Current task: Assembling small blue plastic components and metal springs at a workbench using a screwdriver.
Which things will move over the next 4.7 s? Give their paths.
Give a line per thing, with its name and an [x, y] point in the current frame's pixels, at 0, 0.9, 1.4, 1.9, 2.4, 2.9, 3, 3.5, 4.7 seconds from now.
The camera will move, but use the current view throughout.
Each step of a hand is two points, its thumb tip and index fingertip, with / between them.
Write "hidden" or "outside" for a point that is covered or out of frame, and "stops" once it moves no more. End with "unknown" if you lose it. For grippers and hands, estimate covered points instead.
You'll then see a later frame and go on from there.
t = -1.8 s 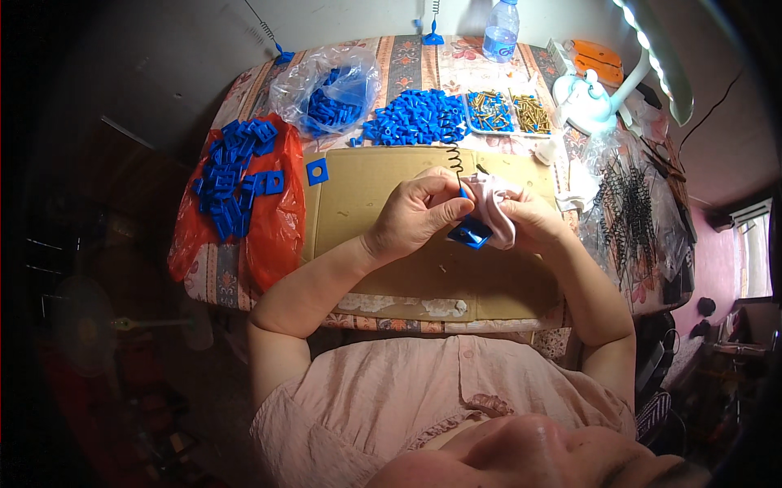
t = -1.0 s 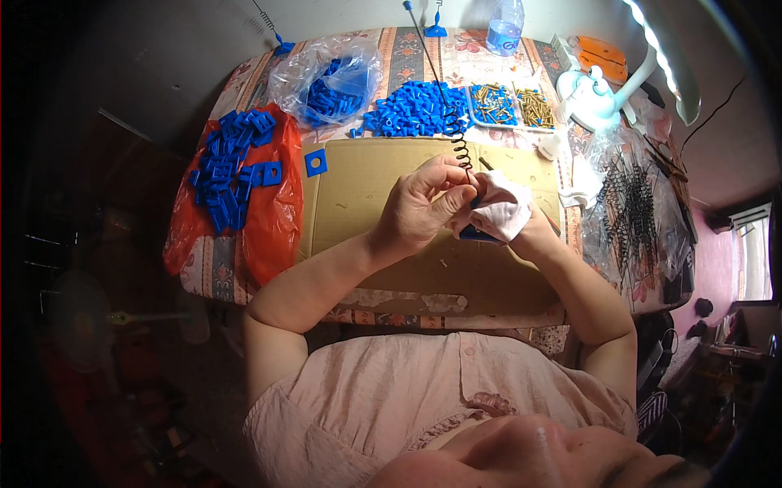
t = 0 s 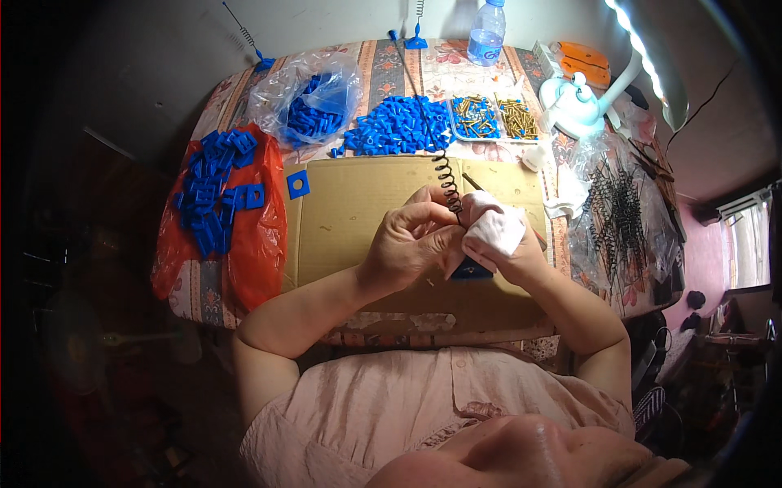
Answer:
spring antenna with blue base: [461, 224] [467, 225] [446, 213] [454, 204] [460, 217] [466, 224] stops
pale pink cloth: [492, 228] [495, 229] [481, 210] [483, 214] [488, 228] [495, 235] stops
left hand: [460, 239]/[463, 233] [454, 236]/[463, 230] [437, 203]/[447, 201] [449, 208]/[454, 206] [455, 222]/[461, 223] [462, 231]/[465, 227] [462, 229]/[464, 226] [458, 242]/[466, 238] [462, 234]/[462, 235]
right hand: [463, 247]/[453, 204] [479, 244]/[460, 202] [478, 217]/[452, 183] [460, 236]/[457, 191] [467, 250]/[461, 196] [459, 254]/[459, 198] [458, 249]/[462, 194] [455, 267]/[446, 217] [457, 262]/[447, 217]

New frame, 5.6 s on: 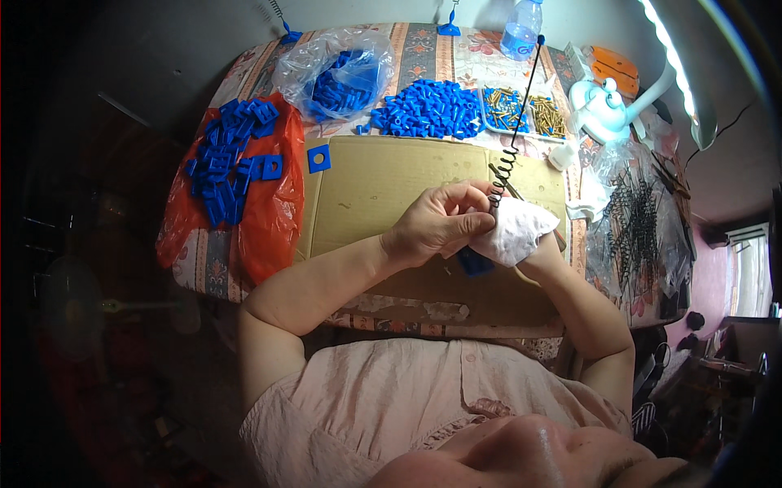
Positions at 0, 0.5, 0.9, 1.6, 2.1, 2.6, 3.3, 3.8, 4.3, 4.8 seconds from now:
spring antenna with blue base: [491, 213] [464, 199] [451, 177] [432, 158] [435, 156] [434, 157] [451, 170] [455, 166] stops
pale pink cloth: [516, 231] [509, 204] [504, 199] [504, 212] [500, 214] [498, 214] [488, 211] [502, 204] [508, 203] [511, 204]
left hand: [487, 220]/[487, 221] [468, 177]/[485, 176] [440, 159]/[446, 167] [418, 142]/[429, 143] [421, 142]/[432, 141] [420, 143]/[434, 142] [437, 155]/[455, 157] [439, 166]/[453, 160] stops
right hand: [477, 246]/[484, 189] [502, 193]/[482, 177] [500, 196]/[491, 194] [493, 207]/[487, 204] [487, 207]/[479, 204] [488, 204]/[481, 204] [479, 230]/[465, 213] [478, 223]/[485, 190] [481, 220]/[490, 190] [483, 227]/[490, 192]

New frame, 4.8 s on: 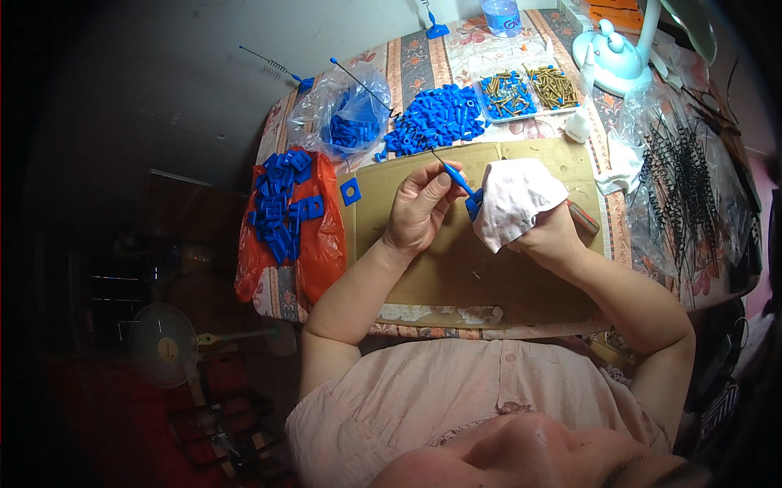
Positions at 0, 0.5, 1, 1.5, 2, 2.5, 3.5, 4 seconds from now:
spring antenna with blue base: [453, 173] [439, 169] [437, 167] [431, 164] [434, 166] [433, 165] [434, 171] [383, 128]
left hand: [441, 178]/[453, 166] [425, 170]/[441, 161] [424, 168]/[443, 161] [422, 164]/[441, 157] [422, 166]/[445, 159] [420, 165]/[442, 160] [425, 165]/[439, 163] [393, 113]/[398, 113]

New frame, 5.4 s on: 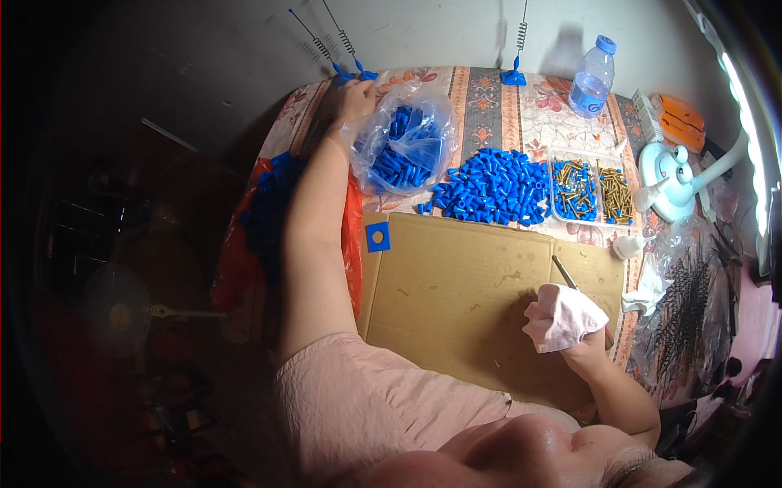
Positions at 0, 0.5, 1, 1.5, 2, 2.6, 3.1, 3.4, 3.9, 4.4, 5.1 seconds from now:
spring antenna with blue base: [517, 63] [517, 63] [517, 63] [517, 63] [511, 55] [580, 237] [572, 261] [566, 262] [563, 267] [550, 269] [559, 274]
pale pink cloth: [563, 317] [560, 316] [564, 315] [560, 318] [558, 317] [579, 281] [571, 297] [580, 293] [568, 298] [560, 298] [550, 316]
left hand: [370, 87]/[370, 81] [372, 89]/[367, 77] [372, 88]/[369, 77] [468, 55]/[464, 49] [517, 56]/[511, 55] [555, 216]/[567, 220] [551, 256]/[562, 249] [547, 269]/[556, 254] [538, 256]/[551, 255] [527, 249]/[535, 250] [536, 256]/[547, 260]
right hand: [543, 335]/[547, 301] [544, 332]/[548, 303] [544, 334]/[548, 303] [537, 333]/[542, 309] [537, 330]/[542, 310] [580, 287]/[568, 273] [571, 298]/[558, 281] [564, 307]/[562, 278] [568, 304]/[552, 278] [570, 301]/[548, 281] [566, 300]/[535, 288]

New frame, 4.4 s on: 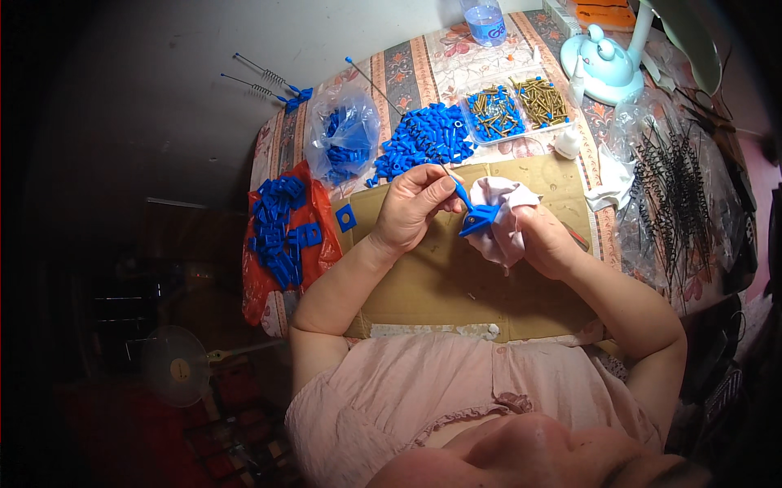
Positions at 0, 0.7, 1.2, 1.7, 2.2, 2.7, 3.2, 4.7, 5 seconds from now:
spring antenna with blue base: [459, 189] [468, 191] [470, 198] [483, 210] [487, 219] [478, 216] [488, 216] [356, 116] [291, 82]
pale pink cloth: [501, 216] [495, 236] [500, 219] [510, 202] [514, 201] [511, 206] [512, 213] [526, 207] [526, 218]
left hand: [445, 181]/[457, 180] [454, 184]/[469, 185] [458, 190]/[469, 188] [472, 205]/[479, 201] [476, 208]/[483, 202] [471, 204]/[477, 199] [478, 205]/[483, 204] [353, 99]/[362, 102] [293, 74]/[295, 75]
right hand: [508, 215]/[486, 204] [503, 215]/[472, 214] [497, 220]/[481, 223] [493, 229]/[485, 219] [497, 224]/[491, 224] [495, 225]/[488, 221] [490, 232]/[487, 214] [513, 228]/[508, 200] [515, 242]/[507, 211]

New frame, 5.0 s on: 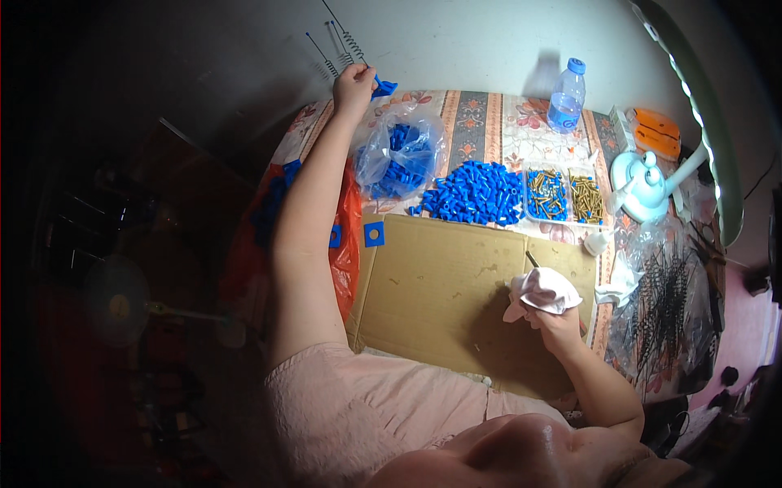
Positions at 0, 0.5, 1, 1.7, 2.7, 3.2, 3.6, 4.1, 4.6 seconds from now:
spring antenna with blue base: [375, 77] [481, 81] [464, 80] [462, 79] [466, 94] [466, 94] [466, 94] [466, 94] hidden
pale pink cloth: [545, 292] [542, 295] [538, 300] [537, 298] [528, 305] [525, 300] [534, 310] [630, 350] [608, 351]
left hand: [378, 70]/[377, 72] [481, 78]/[477, 79] [466, 78]/[460, 78] [464, 97]/[458, 90] [504, 246]/[496, 238] outside outside [444, 333]/[452, 330] [472, 341]/[476, 334]
right hand: [529, 309]/[531, 281] [523, 313]/[528, 286] [515, 318]/[519, 299] [515, 310]/[523, 305] [509, 319]/[503, 303] [518, 311]/[519, 291] [534, 319]/[528, 306] [615, 364]/[626, 343] [599, 364]/[615, 346]

